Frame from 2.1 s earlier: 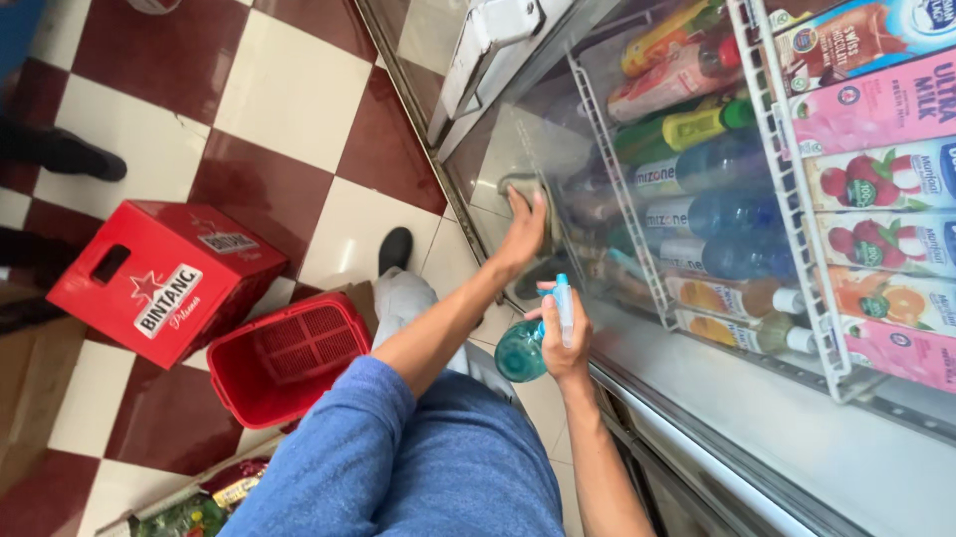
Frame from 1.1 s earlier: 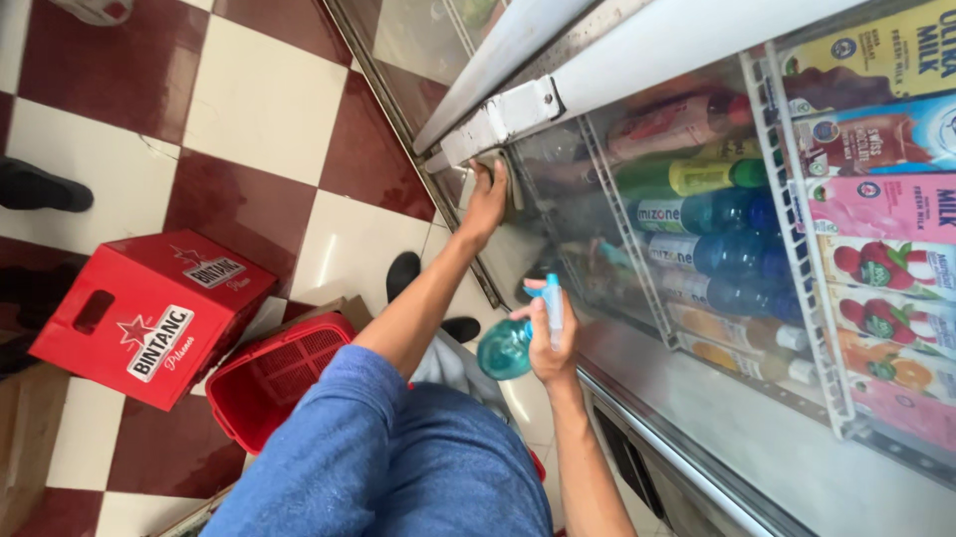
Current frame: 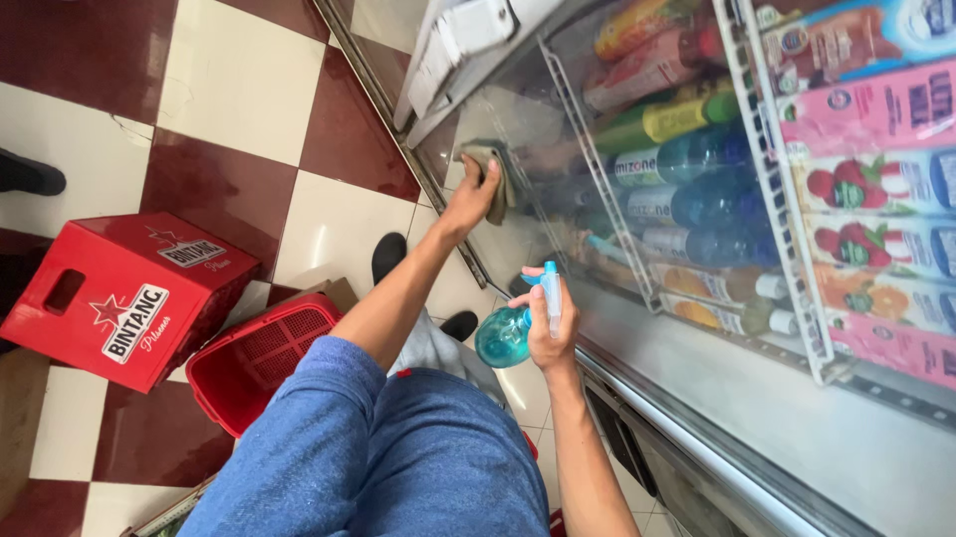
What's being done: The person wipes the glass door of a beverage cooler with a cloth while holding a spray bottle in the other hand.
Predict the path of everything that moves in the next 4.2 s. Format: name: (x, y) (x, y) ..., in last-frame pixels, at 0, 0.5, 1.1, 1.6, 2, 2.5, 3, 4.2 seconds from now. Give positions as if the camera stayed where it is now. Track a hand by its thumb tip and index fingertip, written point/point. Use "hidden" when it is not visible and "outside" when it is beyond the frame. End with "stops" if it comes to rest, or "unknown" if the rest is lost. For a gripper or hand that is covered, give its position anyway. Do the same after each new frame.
olive-green cloth: (491, 178) (550, 251) (531, 195) (517, 221) (461, 173) (455, 234) (293, 247) (483, 203)
teal spray bottle: (515, 327) (568, 350) (572, 354) (529, 344) (494, 356) (472, 331) (457, 316) (470, 348)
left hand: (494, 163)/(464, 155) (568, 243)/(526, 220) (544, 187)/(527, 186) (530, 212)/(499, 205) (458, 153)/(441, 152) (437, 221)/(451, 240) (241, 243)/(291, 223) (475, 180)/(458, 179)
right hand: (537, 284)/(527, 273) (589, 308)/(580, 293) (592, 313)/(581, 298) (544, 299)/(536, 285) (506, 310)/(500, 298) (477, 274)/(476, 271) (450, 246)/(460, 262) (497, 291)/(491, 286)

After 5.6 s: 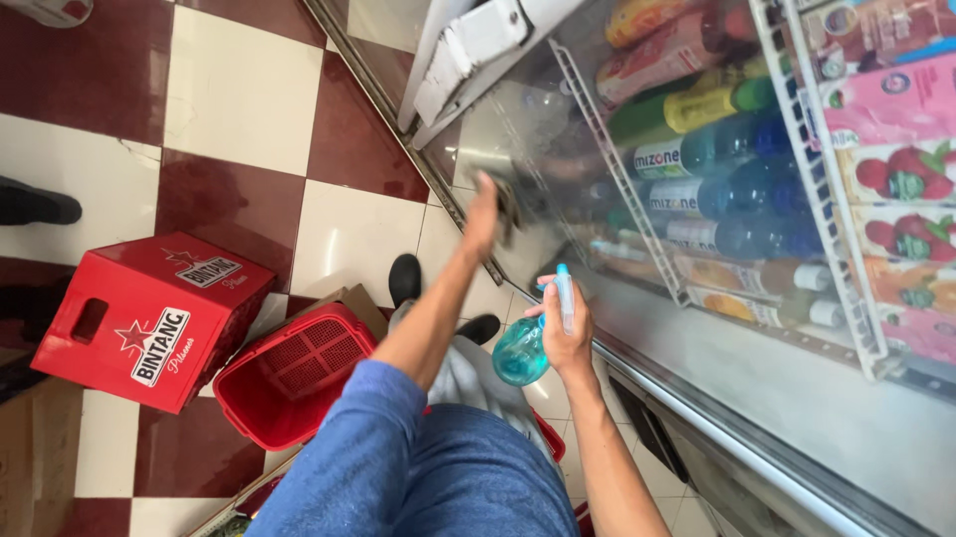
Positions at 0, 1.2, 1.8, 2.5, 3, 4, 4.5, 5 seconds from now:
olive-green cloth: (500, 206) (515, 276) (531, 281) (650, 390) (602, 354) outside outside outside
teal spray bottle: (530, 340) (547, 389) (555, 397) (640, 480) (586, 438) outside outside outside
left hand: (483, 173)/(507, 188) (529, 264)/(535, 271) (543, 279)/(545, 293) (646, 368)/(643, 376) (597, 340)/(595, 349) outside outside outside
right hand: (551, 282)/(541, 281) (555, 336)/(548, 328) (562, 348)/(557, 339) (655, 470)/(651, 442) (605, 407)/(599, 388) outside outside outside

